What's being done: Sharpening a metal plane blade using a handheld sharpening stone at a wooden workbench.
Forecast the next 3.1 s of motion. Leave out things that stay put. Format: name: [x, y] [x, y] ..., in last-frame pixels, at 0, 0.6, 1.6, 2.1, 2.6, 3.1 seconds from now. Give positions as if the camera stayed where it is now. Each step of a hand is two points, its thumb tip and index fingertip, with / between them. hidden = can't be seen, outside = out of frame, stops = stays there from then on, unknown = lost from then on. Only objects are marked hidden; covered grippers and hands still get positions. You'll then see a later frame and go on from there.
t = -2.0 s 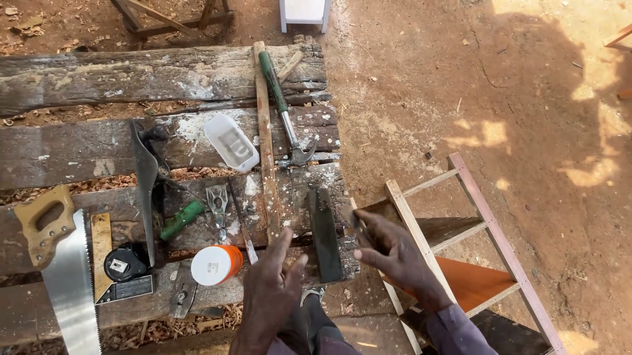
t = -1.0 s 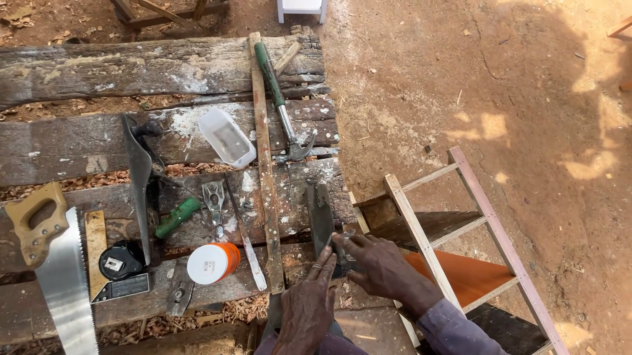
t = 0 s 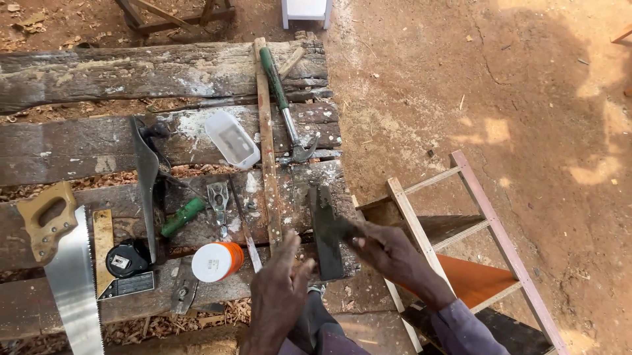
flat steel plane blade: [352, 233] [346, 248] [358, 291] [346, 253] [348, 247] [346, 227]
left hand: [309, 264]/[295, 235] [332, 298]/[331, 251] [340, 279]/[342, 286] [330, 276]/[329, 274] [339, 286]/[333, 257] [358, 275]/[333, 230]
right hand: [357, 243]/[343, 243] [357, 247]/[340, 239] [348, 290]/[348, 278] [349, 263]/[334, 238] [357, 265]/[329, 237] [355, 243]/[331, 217]

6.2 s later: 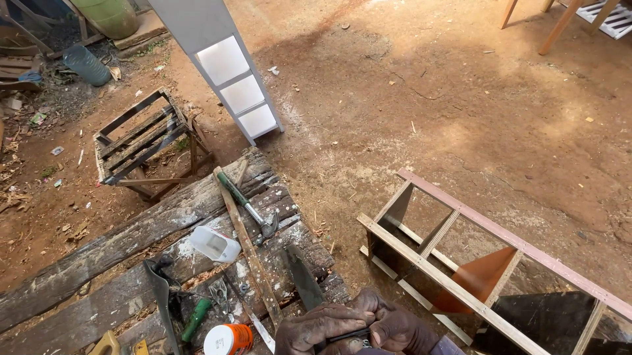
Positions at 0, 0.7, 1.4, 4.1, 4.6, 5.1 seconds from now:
flat steel plane blade: [346, 344] [365, 348] [348, 336] hidden hidden [354, 343]
left hand: [360, 340]/[366, 320] [365, 349]/[373, 331] outside/[338, 325] unknown
right hand: [371, 338]/[352, 340] [382, 346]/[367, 328] [369, 336]/[367, 329] unknown

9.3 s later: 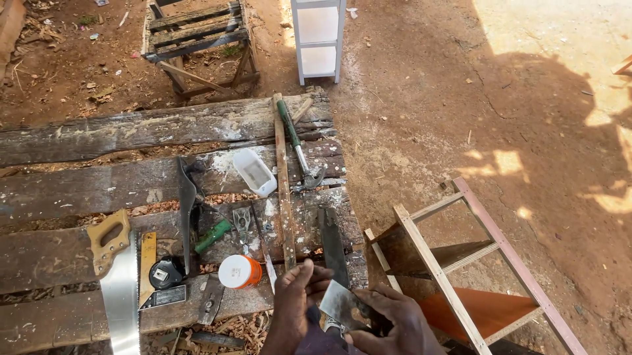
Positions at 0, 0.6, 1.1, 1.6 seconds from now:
flat steel plane blade: [351, 311] [364, 293] [337, 246] [320, 234]
left hand: [311, 263]/[322, 270] [299, 269]/[307, 272] [196, 249]/[217, 279] [248, 236]/[234, 241]
right hand: [350, 336]/[358, 288] [354, 304]/[348, 285] [336, 252]/[336, 241] [320, 237]/[322, 231]

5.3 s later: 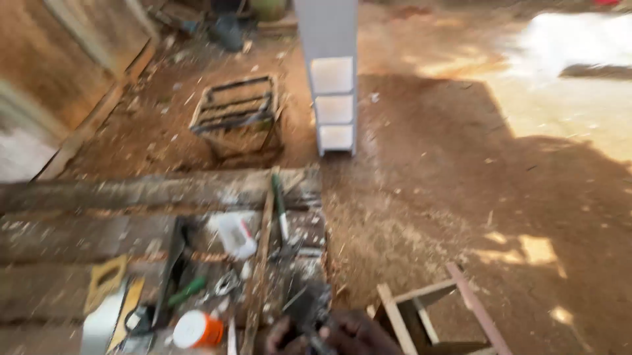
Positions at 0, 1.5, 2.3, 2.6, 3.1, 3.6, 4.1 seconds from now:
flat steel plane blade: [314, 308] [339, 341] outside outside [331, 354] outside outside
steel chip breaker plate with screw: [304, 318] outside outside [336, 354] [324, 346] outside outside
left hand: [306, 336]/[305, 336] [322, 351]/outside [332, 352]/[344, 340] [334, 350]/[341, 333] outside/[339, 336] outside/[326, 340] outside/[332, 337]
right hand: [317, 327]/[286, 340] outside [348, 354]/outside outside/[339, 348] outside/[330, 335] [354, 351]/[352, 332] outside

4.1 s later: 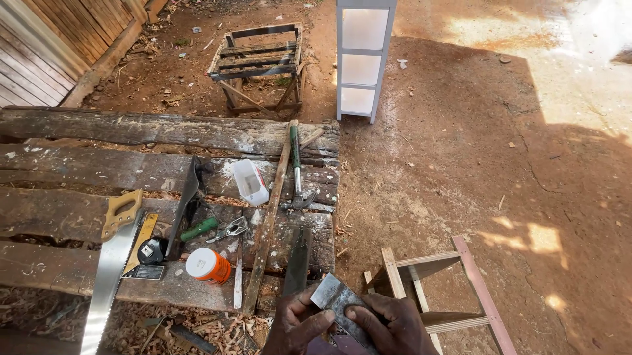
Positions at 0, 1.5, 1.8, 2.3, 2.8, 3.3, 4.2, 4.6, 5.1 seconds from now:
flat steel plane blade: [346, 314] [336, 333] stops
left hand: [330, 311]/[339, 283] [299, 351]/[316, 302] [296, 350]/[320, 300] [301, 349]/[325, 303] [305, 347]/[326, 301] [314, 349]/[335, 307] stops
right hand: [348, 307]/[349, 321] outside/[343, 310] outside/[340, 309] [350, 351]/[343, 307] [349, 346]/[341, 307] [351, 322]/[346, 326] [341, 325]/[353, 341] [342, 326]/[350, 337] [342, 329]/[340, 334]

